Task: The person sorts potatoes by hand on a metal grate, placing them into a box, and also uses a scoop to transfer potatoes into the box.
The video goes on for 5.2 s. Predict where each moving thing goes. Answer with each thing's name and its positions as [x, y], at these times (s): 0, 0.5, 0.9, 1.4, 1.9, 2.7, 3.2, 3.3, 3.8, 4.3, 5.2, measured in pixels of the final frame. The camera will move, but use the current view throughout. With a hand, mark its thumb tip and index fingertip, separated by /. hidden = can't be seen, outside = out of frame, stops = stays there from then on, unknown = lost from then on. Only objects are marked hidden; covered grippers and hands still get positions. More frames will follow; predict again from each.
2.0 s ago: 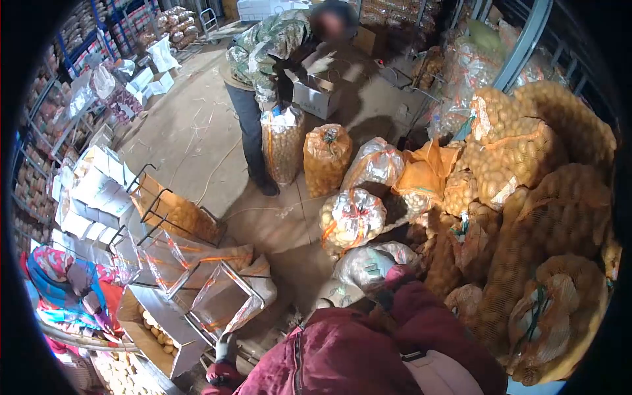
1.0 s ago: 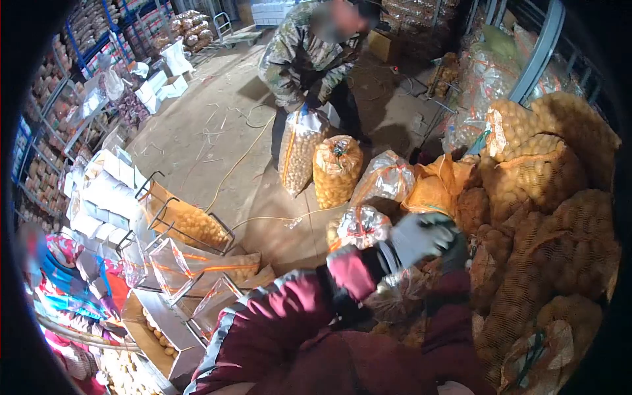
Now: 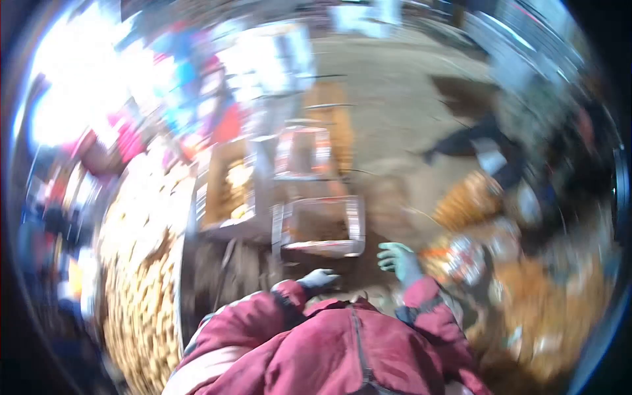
white plastic scoop: hidden [150, 239] [150, 239] [150, 239] [150, 239] [150, 239] [150, 239] [150, 239] [150, 239] [152, 241] [160, 248]
left hand: [338, 280]/[337, 281] [236, 302]/[241, 299] [189, 335]/[194, 331] [178, 340]/[184, 337] [173, 328]/[180, 327] [169, 360]/[173, 356] [146, 333]/[147, 328] [142, 323]/[141, 319] [141, 293]/[135, 290] [140, 292]/[137, 290] [134, 283]/[134, 287]
right hand: [390, 245]/[381, 246] outside/[119, 393] outside outside [111, 371]/[109, 378] outside [122, 377]/[126, 383] [127, 352]/[130, 354] [158, 218]/[161, 214] [162, 235]/[168, 238] [170, 256]/[174, 258]

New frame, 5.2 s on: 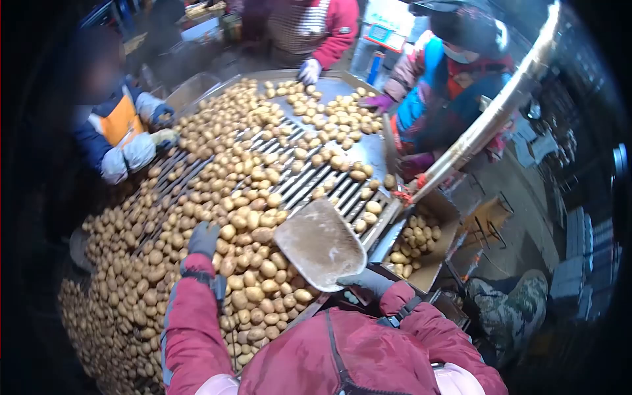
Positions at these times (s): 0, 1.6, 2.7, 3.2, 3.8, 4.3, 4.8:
white plastic scoop: [321, 246] [343, 261] [448, 309] [463, 353] [463, 353] [409, 284] [367, 245]
handful of potatoes: hidden [271, 266] [413, 275] [426, 305] [447, 314] hidden hidden
left hand: [218, 227]/[208, 226] [255, 255]/[271, 246] [420, 267]/[421, 268] [435, 298]/[432, 302] [448, 315]/[449, 312] [348, 267]/[347, 260] [293, 270]/[274, 246]
right hand: [339, 275]/[335, 275] [355, 294]/[355, 295] [433, 330]/[425, 331] [442, 364]/[435, 364] [441, 366]/[432, 368] [411, 315]/[406, 320] [373, 280]/[371, 284]

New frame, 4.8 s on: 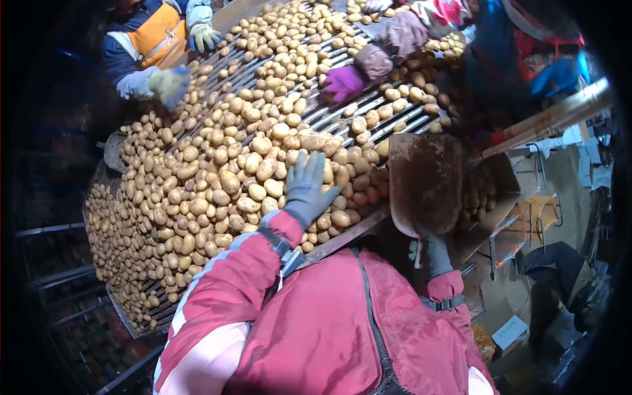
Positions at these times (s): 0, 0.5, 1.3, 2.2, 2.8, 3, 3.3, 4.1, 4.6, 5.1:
white plastic scoop: [426, 186] [443, 170] [432, 160] [437, 173] [422, 167] [426, 168] [423, 168] [416, 150] [410, 168] [410, 171]
pair of small potatoes: hidden hidden hidden hidden hidden hidden hidden [427, 172] [422, 191] [420, 193]
small round potato: hidden hidden hidden hidden hidden hidden hidden hidden [369, 148] [419, 178]
left hand: [337, 189]/[323, 157] [401, 162]/[399, 134] [365, 161]/[361, 158] [355, 165]/[353, 155] [341, 174]/[335, 157] [342, 178]/[337, 170] [364, 148]/[357, 145] [322, 151]/[315, 136] [347, 133]/[343, 130] [319, 145]/[319, 138]
right hand: [419, 227]/[415, 231] [438, 210]/[432, 219] [442, 197]/[437, 199] [456, 208]/[452, 207] [442, 202]/[438, 203] [442, 202]/[439, 196] [445, 202]/[440, 196] [440, 191]/[435, 185] [432, 204]/[428, 196] [433, 205]/[428, 202]

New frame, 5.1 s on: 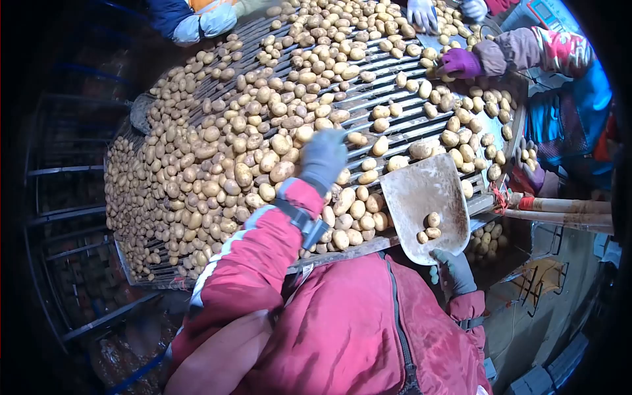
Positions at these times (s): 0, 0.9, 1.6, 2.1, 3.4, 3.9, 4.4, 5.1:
white plastic scoop: [426, 209] [440, 183] [425, 176] [426, 168] [406, 187] [409, 190] [419, 184] [418, 181]
pair of small potatoes: [429, 235] [437, 213] [424, 204] [423, 197] [409, 215] [411, 218] [418, 210] [417, 207]
small round potato: [433, 219] [434, 199] [423, 189] [423, 182] [407, 201] [407, 207] [414, 199] [413, 196]
left hand: [342, 153]/[344, 146] [405, 167]/[408, 143] [318, 161]/[307, 142] [376, 167]/[377, 152] [290, 124]/[287, 121] [350, 122]/[346, 107] [344, 126]/[339, 105] [344, 150]/[343, 142]
right hand: [436, 252]/[434, 245] [443, 234]/[439, 234] [432, 224]/[428, 224] [432, 218]/[428, 219] [419, 238]/[418, 227] [420, 237]/[418, 228] [425, 228]/[420, 231] [423, 225]/[419, 230]

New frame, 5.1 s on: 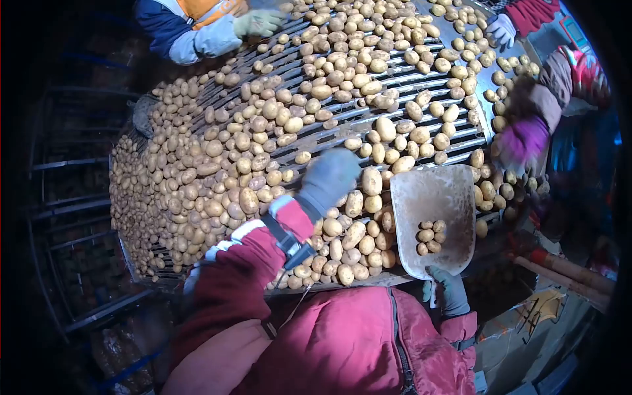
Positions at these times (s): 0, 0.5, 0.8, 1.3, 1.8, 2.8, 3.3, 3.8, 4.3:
white plastic scoop: [433, 220] [432, 223] [432, 224] [433, 222] [436, 221] [448, 200] [440, 205] stops
small round potato: [426, 236] [425, 238] [427, 240] [427, 239] [429, 237] [439, 215] [435, 222] hidden hidden
left hand: [357, 178]/[357, 168] [362, 113]/[361, 104] [367, 116]/[362, 112] [394, 147]/[380, 134] [349, 90]/[336, 73] [373, 129]/[369, 124] [374, 92]/[365, 83] [382, 139]/[378, 132] [418, 113]/[411, 109]
right hand: [432, 268]/[426, 271] [431, 271]/[428, 270] [433, 272]/[433, 267] [434, 271]/[435, 262] [435, 270]/[432, 268] [446, 249]/[440, 251] [442, 254]/[438, 255] [438, 253]/[434, 254] [439, 254]/[432, 258]

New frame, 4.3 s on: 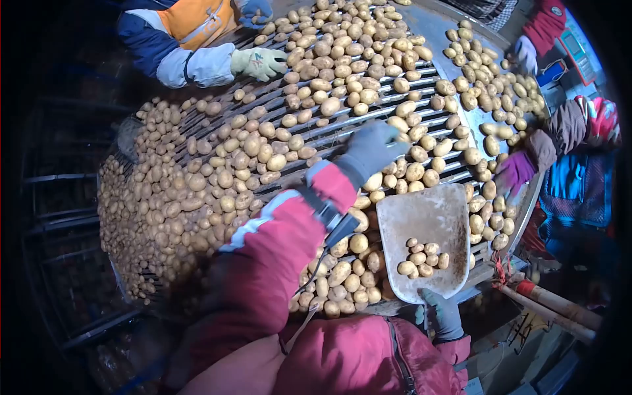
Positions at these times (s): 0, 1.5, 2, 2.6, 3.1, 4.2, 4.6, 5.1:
white plastic scoop: [426, 242] [412, 239] [401, 243] [366, 260] [364, 253] [390, 256] [398, 256] [405, 256]
small oval potato: [406, 268] [394, 269] [384, 271] [351, 287] [345, 279] [372, 278] [381, 278] [382, 279]
left hand: [408, 151]/[400, 145] [343, 193]/[341, 171] [309, 181]/[304, 163] [259, 139]/[255, 126] [262, 150]/[260, 133] [367, 264]/[365, 231] [236, 247]/[214, 236] [333, 222]/[321, 195]
right hand: [424, 292]/[418, 294] [417, 295]/[409, 297] [408, 299]/[401, 297] [372, 310]/[371, 308] [361, 306]/[362, 295] [392, 302]/[387, 299] [401, 302]/[394, 302] [403, 304]/[396, 300]

